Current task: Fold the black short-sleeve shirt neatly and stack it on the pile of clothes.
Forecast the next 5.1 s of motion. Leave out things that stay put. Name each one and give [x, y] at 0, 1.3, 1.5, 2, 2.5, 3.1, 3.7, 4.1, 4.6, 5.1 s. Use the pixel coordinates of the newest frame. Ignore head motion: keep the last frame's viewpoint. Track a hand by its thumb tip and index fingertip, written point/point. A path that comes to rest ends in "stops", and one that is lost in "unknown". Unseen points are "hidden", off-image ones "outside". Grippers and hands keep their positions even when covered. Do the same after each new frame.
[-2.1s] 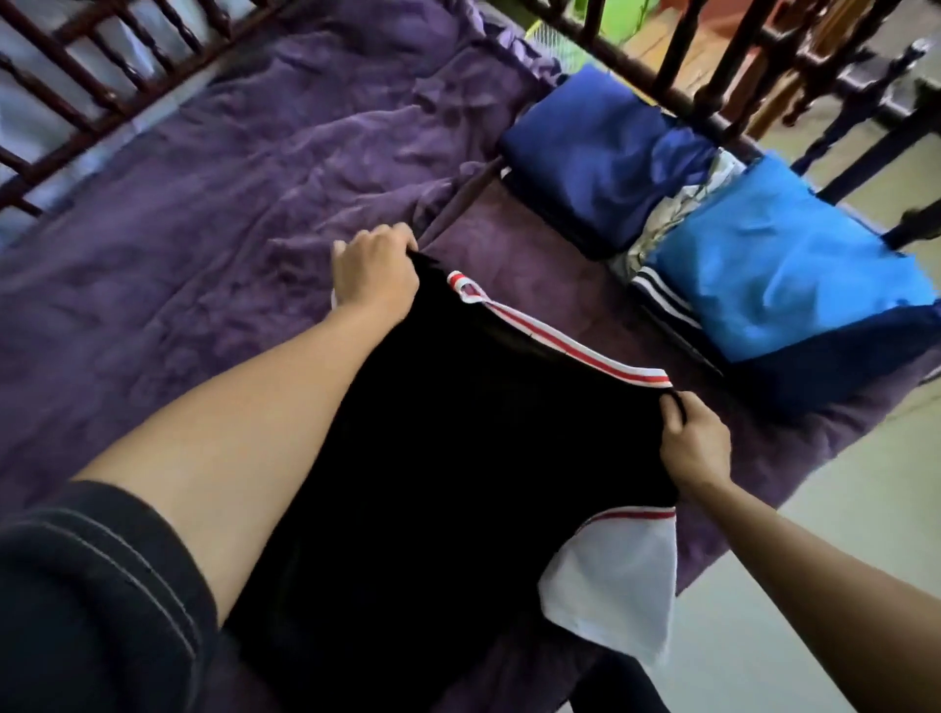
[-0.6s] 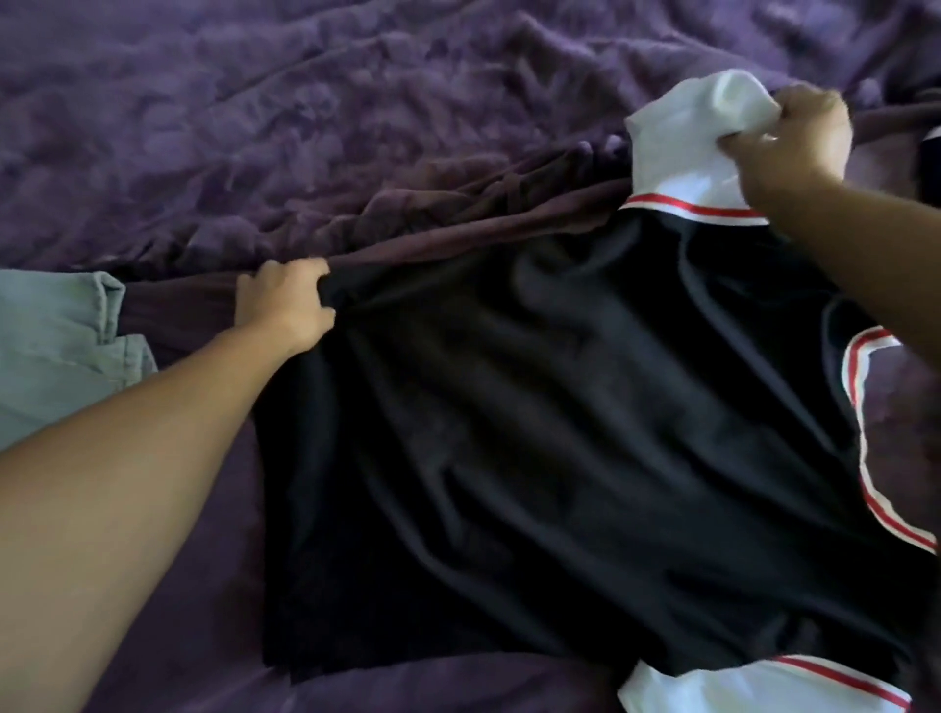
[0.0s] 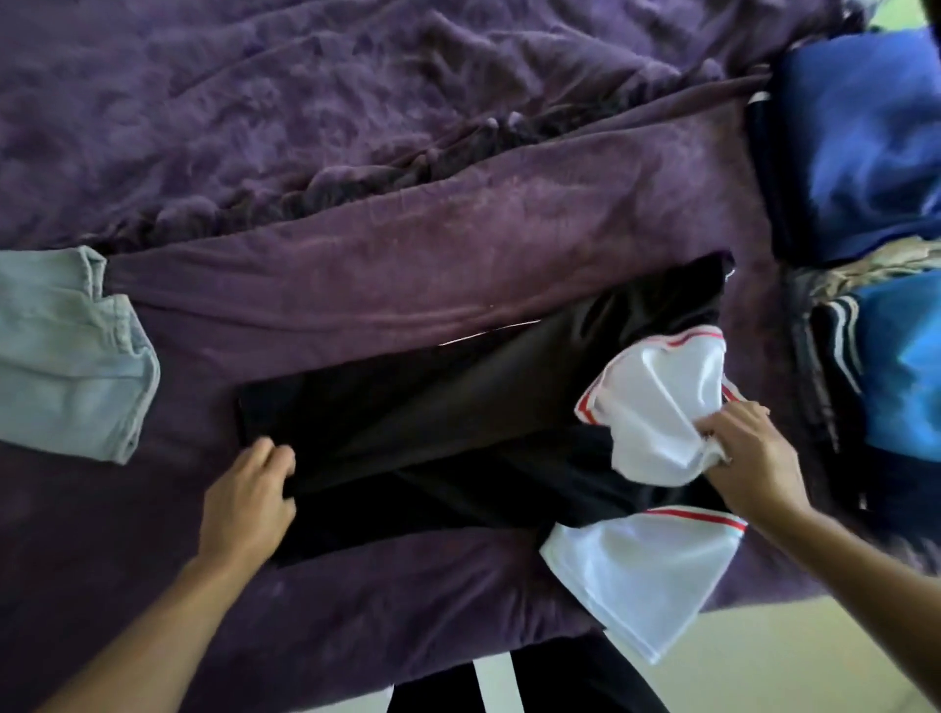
black short-sleeve jersey shirt: [507, 426] [499, 464] [496, 461] [496, 449] [498, 451] [426, 463] [414, 463] [304, 487] [290, 478] [303, 472]
left hand: [273, 520]/[285, 486] [443, 555]/[452, 503] [436, 561]/[448, 509] [457, 499]/[453, 472] [567, 507]/[602, 464] [388, 486]/[390, 463] [445, 496]/[451, 468] [229, 563]/[242, 545] [291, 504]/[278, 464] [295, 480]/[279, 453]
right hand: [706, 458]/[697, 442] [682, 690]/[659, 562] [681, 636]/[644, 592] [661, 322]/[657, 303] [685, 410]/[703, 393] [440, 457]/[453, 419] [522, 439]/[531, 413] [270, 479]/[302, 428] [344, 481]/[357, 428] [339, 474]/[364, 426]

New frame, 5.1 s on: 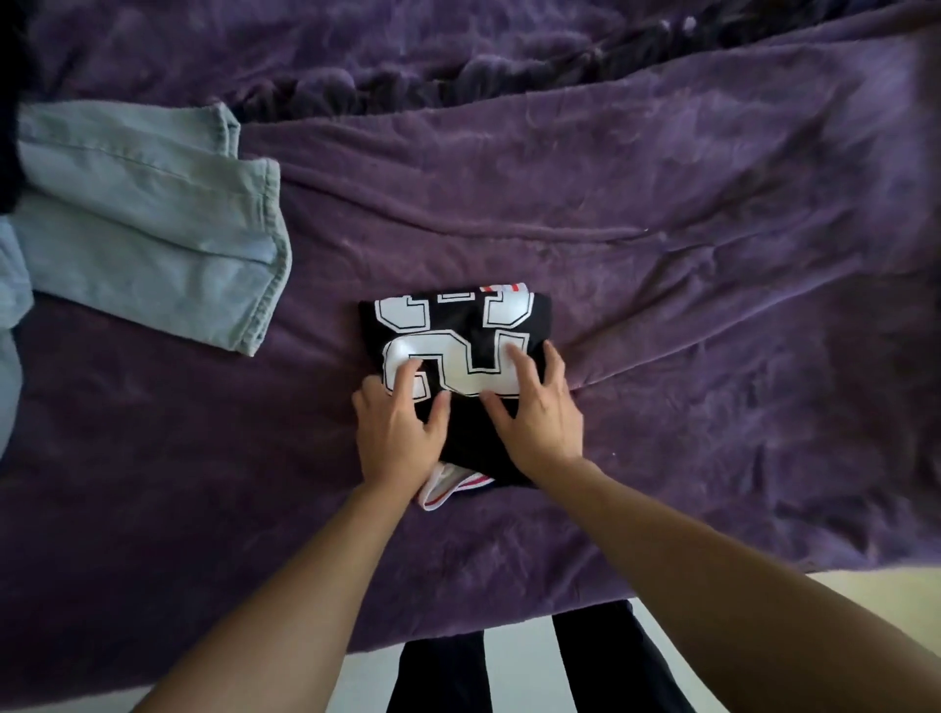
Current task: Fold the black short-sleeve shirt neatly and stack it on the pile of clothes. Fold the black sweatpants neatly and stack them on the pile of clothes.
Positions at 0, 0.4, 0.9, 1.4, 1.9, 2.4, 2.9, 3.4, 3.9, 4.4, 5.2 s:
black short-sleeve jersey shirt: [459, 382] [657, 407] outside outside outside outside stops
left hand: [443, 392]/[416, 366] [618, 396]/[620, 349] outside outside outside outside outside outside unknown
right hand: [485, 392]/[510, 345] [692, 411]/[707, 359] outside outside outside outside outside outside outside outside outside

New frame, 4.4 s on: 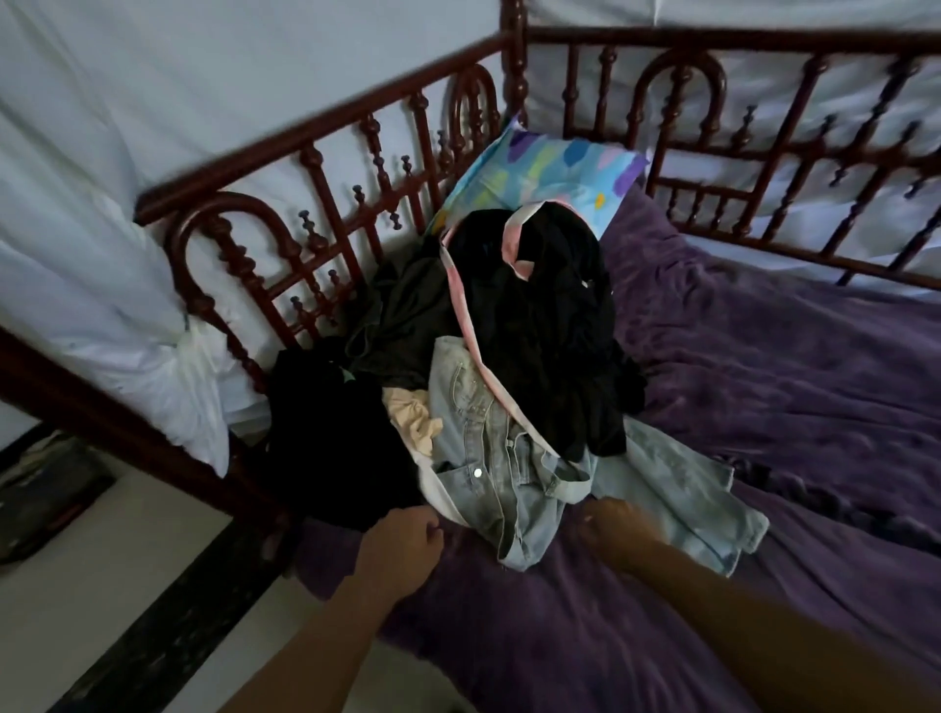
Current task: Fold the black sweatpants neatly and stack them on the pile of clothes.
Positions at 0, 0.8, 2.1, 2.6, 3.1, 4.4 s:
black sweatpants with pink and white stripes: [529, 323] [512, 308] [511, 380] [582, 374] [602, 453] outside
left hand: [441, 523]/[436, 525] [484, 394]/[485, 398] [537, 463]/[543, 458] [516, 405]/[516, 403] [549, 434]/[547, 424] outside
right hand: [582, 517]/[584, 523] [564, 438]/[569, 441] [635, 591]/[624, 587] [702, 439]/[686, 427] [873, 580]/[827, 534] unknown

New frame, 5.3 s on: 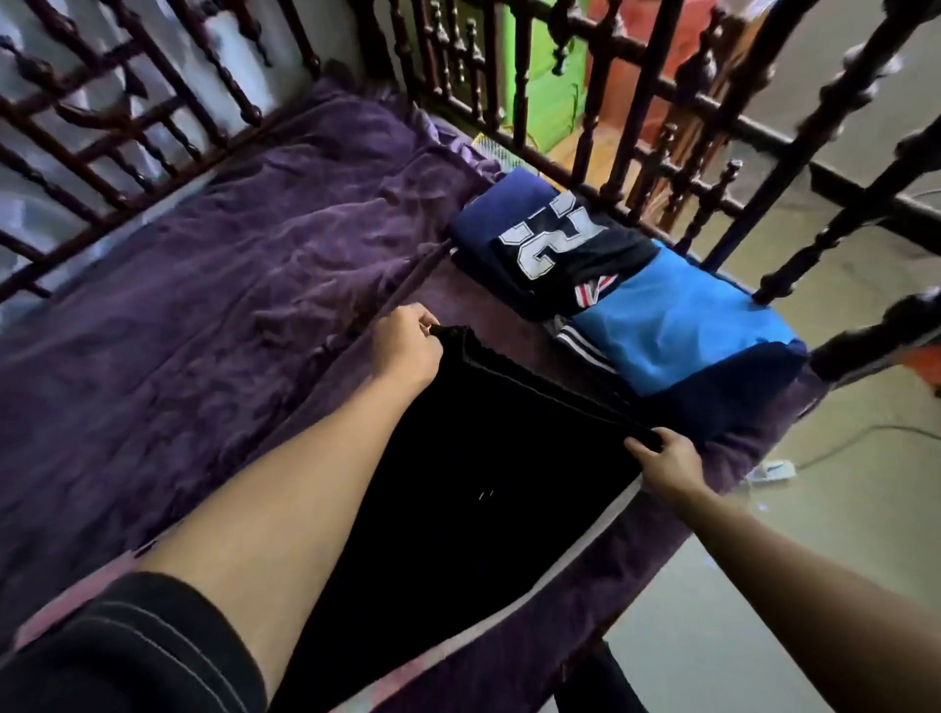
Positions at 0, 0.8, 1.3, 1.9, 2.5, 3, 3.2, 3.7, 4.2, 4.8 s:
black sweatpants with pink and white stripes: [434, 537] [400, 535] [400, 535] [368, 549] [378, 549] [389, 541] [389, 541] [399, 555] [378, 501] [384, 484]
left hand: [420, 339]/[438, 329] [271, 559]/[275, 549] outside outside outside outside/[413, 700] [483, 656]/[461, 610] outside/[486, 694] [290, 528]/[292, 522] [288, 463]/[278, 472]
right hand: [624, 439]/[630, 447] [432, 455]/[429, 444] [261, 554]/[260, 524] [249, 605]/[241, 571] outside [541, 592]/[517, 557] [616, 528]/[568, 478] [640, 496]/[628, 490] [483, 358]/[497, 349] [459, 341]/[481, 331]

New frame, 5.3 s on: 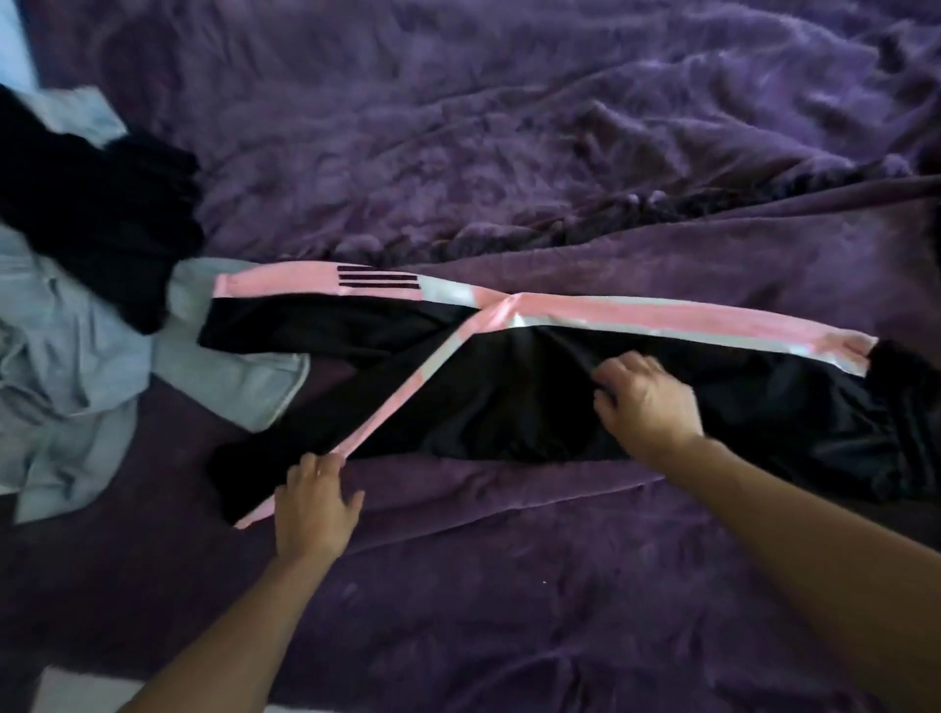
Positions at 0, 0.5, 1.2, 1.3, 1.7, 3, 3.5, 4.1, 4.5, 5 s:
black sweatpants with pink and white stripes: [537, 382] [466, 383] [446, 338] [452, 342] [452, 341] [606, 380] [514, 360] [516, 359] [461, 340] [430, 334]
left hand: [355, 507]/[337, 478] [222, 491]/[219, 474] [236, 281]/[234, 287] [245, 285]/[242, 292] [224, 255]/[218, 247] [528, 406]/[527, 361] [489, 407]/[492, 370] [517, 428]/[545, 391] [417, 376]/[431, 362] [325, 366]/[330, 350]
right hand: [599, 398]/[601, 382] [418, 325]/[449, 343] [382, 293]/[401, 269] [355, 331]/[371, 300] [360, 330]/[386, 294] [857, 389]/[875, 397] [538, 354]/[586, 322] [647, 387]/[666, 386] [498, 327]/[520, 324] [390, 321]/[397, 312]

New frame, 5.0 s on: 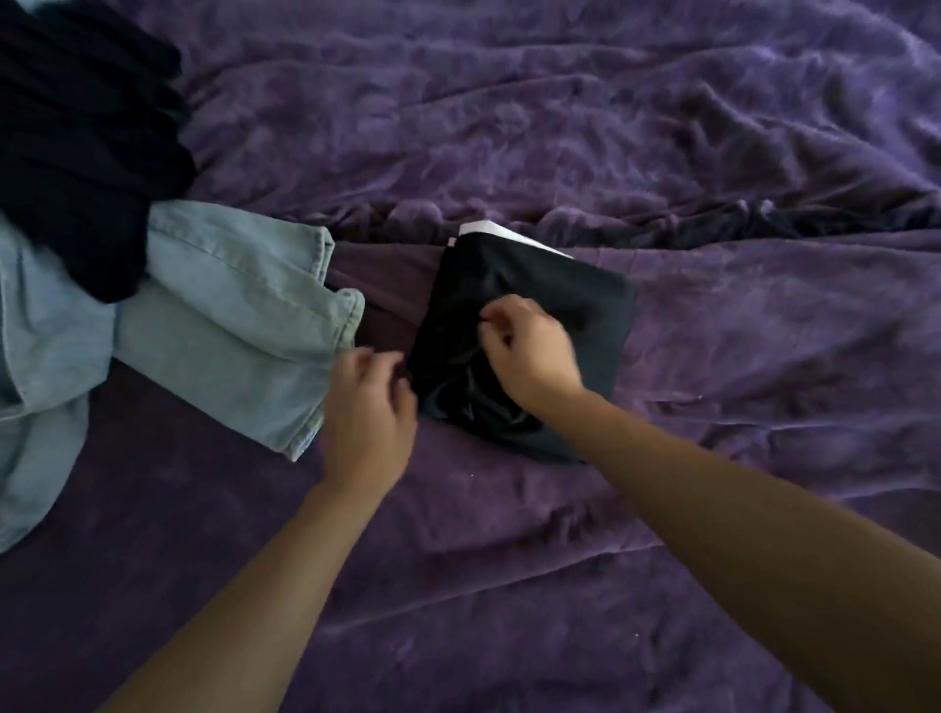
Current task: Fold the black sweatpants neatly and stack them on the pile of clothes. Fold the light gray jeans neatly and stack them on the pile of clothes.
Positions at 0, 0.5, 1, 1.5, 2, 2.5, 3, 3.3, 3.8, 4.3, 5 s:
black sweatpants with pink and white stripes: [522, 345] [522, 342] [527, 359] [814, 688] outside outside outside outside outside outside hidden
left hand: [398, 379]/[399, 356] [491, 323]/[483, 273] [488, 315]/[477, 274] [725, 592]/[721, 532] outside outside outside outside outside outside unknown
right hand: [482, 327]/[485, 314] [532, 358]/[565, 308] [568, 353]/[619, 326] [859, 644]/[921, 588] outside outside outside outside outside outside unknown

